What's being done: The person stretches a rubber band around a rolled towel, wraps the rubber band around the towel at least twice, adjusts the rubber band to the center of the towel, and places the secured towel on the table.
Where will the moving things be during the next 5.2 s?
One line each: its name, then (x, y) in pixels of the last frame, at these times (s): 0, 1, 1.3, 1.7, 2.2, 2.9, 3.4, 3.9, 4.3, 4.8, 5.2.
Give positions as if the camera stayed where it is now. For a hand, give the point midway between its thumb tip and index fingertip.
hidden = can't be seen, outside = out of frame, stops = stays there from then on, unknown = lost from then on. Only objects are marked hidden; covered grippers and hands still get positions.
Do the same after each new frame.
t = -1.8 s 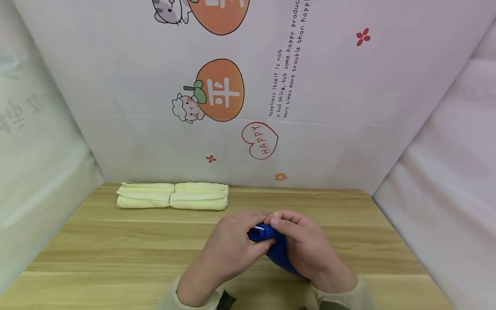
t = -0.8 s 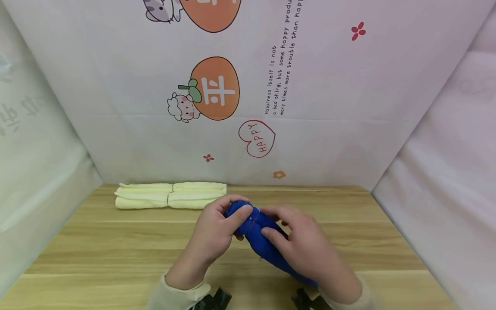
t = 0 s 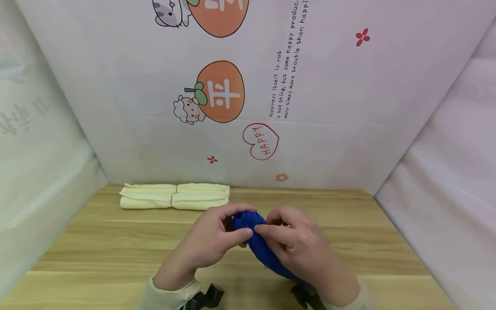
rolled blue towel: (263, 247) (268, 251) (264, 253) (268, 257) (263, 255) (265, 261) (262, 256) (268, 251) (259, 245) (256, 244) (246, 248)
red rubber band: (256, 228) (261, 233) (261, 228) (268, 237) (266, 231) (261, 234) (257, 232) (273, 231) (267, 223) (263, 209) (260, 212)
left hand: (261, 222) (258, 204) (267, 206) (266, 212) (261, 203) (265, 219) (262, 202) (269, 193) (269, 193) (267, 186) (266, 190)
right hand: (263, 233) (273, 232) (273, 229) (283, 243) (284, 250) (273, 239) (277, 241) (279, 240) (272, 226) (274, 211) (270, 215)

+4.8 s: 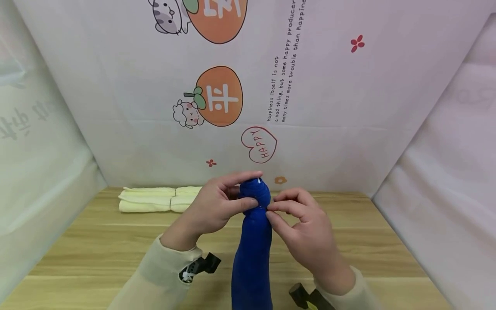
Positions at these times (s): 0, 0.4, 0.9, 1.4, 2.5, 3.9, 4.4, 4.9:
rolled blue towel: (254, 245) (245, 249) (242, 246) (258, 243) (252, 240) (252, 233) stops
red rubber band: (261, 211) (258, 214) (250, 225) (265, 224) (256, 208) (256, 215) (259, 213) (256, 208)
right hand: (272, 213) (268, 217) (269, 244) (280, 233) (267, 211) (269, 217) (269, 214) (264, 211)

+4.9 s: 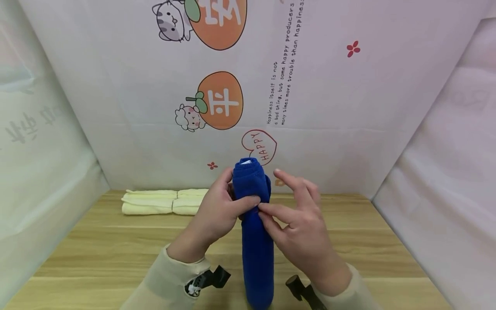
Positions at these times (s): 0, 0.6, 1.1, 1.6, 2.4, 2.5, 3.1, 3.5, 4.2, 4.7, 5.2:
rolled blue towel: (255, 232) (251, 224) (256, 227) (253, 226) (246, 226) (245, 225) (249, 222) (251, 222) (247, 224) (259, 224) (250, 223)
red rubber band: (256, 207) (254, 215) (260, 217) (258, 215) (251, 221) (250, 223) (253, 212) (254, 212) (249, 224) (262, 218) (254, 212)
left hand: (261, 181) (249, 173) (261, 194) (265, 191) (257, 187) (253, 185) (258, 191) (261, 193) (261, 189) (261, 193) (262, 190)
right hand: (264, 210) (274, 223) (276, 220) (272, 218) (270, 234) (271, 234) (272, 217) (265, 214) (266, 234) (278, 218) (267, 214)

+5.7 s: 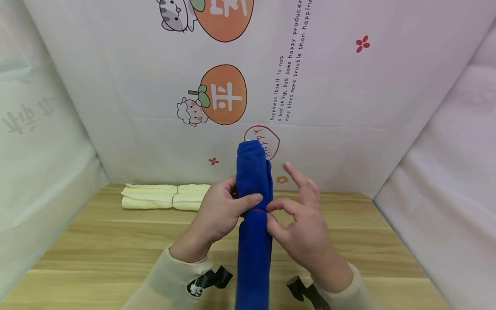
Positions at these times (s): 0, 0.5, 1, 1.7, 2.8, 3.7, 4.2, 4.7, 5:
rolled blue towel: (254, 222) (255, 224) (254, 221) (254, 225) (260, 218) (252, 221) (249, 221) (248, 228) (245, 229)
red rubber band: (258, 209) (260, 214) (257, 214) (260, 222) (262, 211) (257, 219) (253, 217) (249, 226) (245, 233)
left hand: (265, 189) (269, 190) (262, 185) (267, 202) (261, 192) (255, 179) (260, 186) (258, 194) (258, 196)
right hand: (274, 215) (275, 226) (269, 217) (275, 228) (280, 213) (277, 230) (264, 221) (262, 230) (260, 244)

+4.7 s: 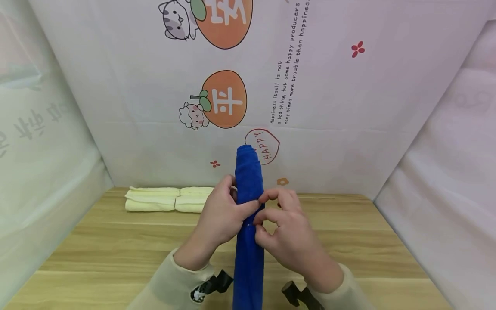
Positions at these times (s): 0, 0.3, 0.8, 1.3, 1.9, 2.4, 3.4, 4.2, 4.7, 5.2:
rolled blue towel: (248, 226) (246, 228) (249, 217) (246, 201) (255, 191) (256, 191) (211, 197) (173, 214) stops
red rubber band: (250, 225) (246, 232) (249, 215) (244, 198) (254, 191) (253, 191) (208, 197) (171, 214) stops
left hand: (257, 195) (257, 196) (243, 174) (222, 173) (201, 168) (199, 176) (156, 193) unknown
right hand: (262, 229) (260, 242) (261, 226) (288, 229) (314, 199) (319, 193) (274, 193) (229, 209) (225, 213) (226, 218)

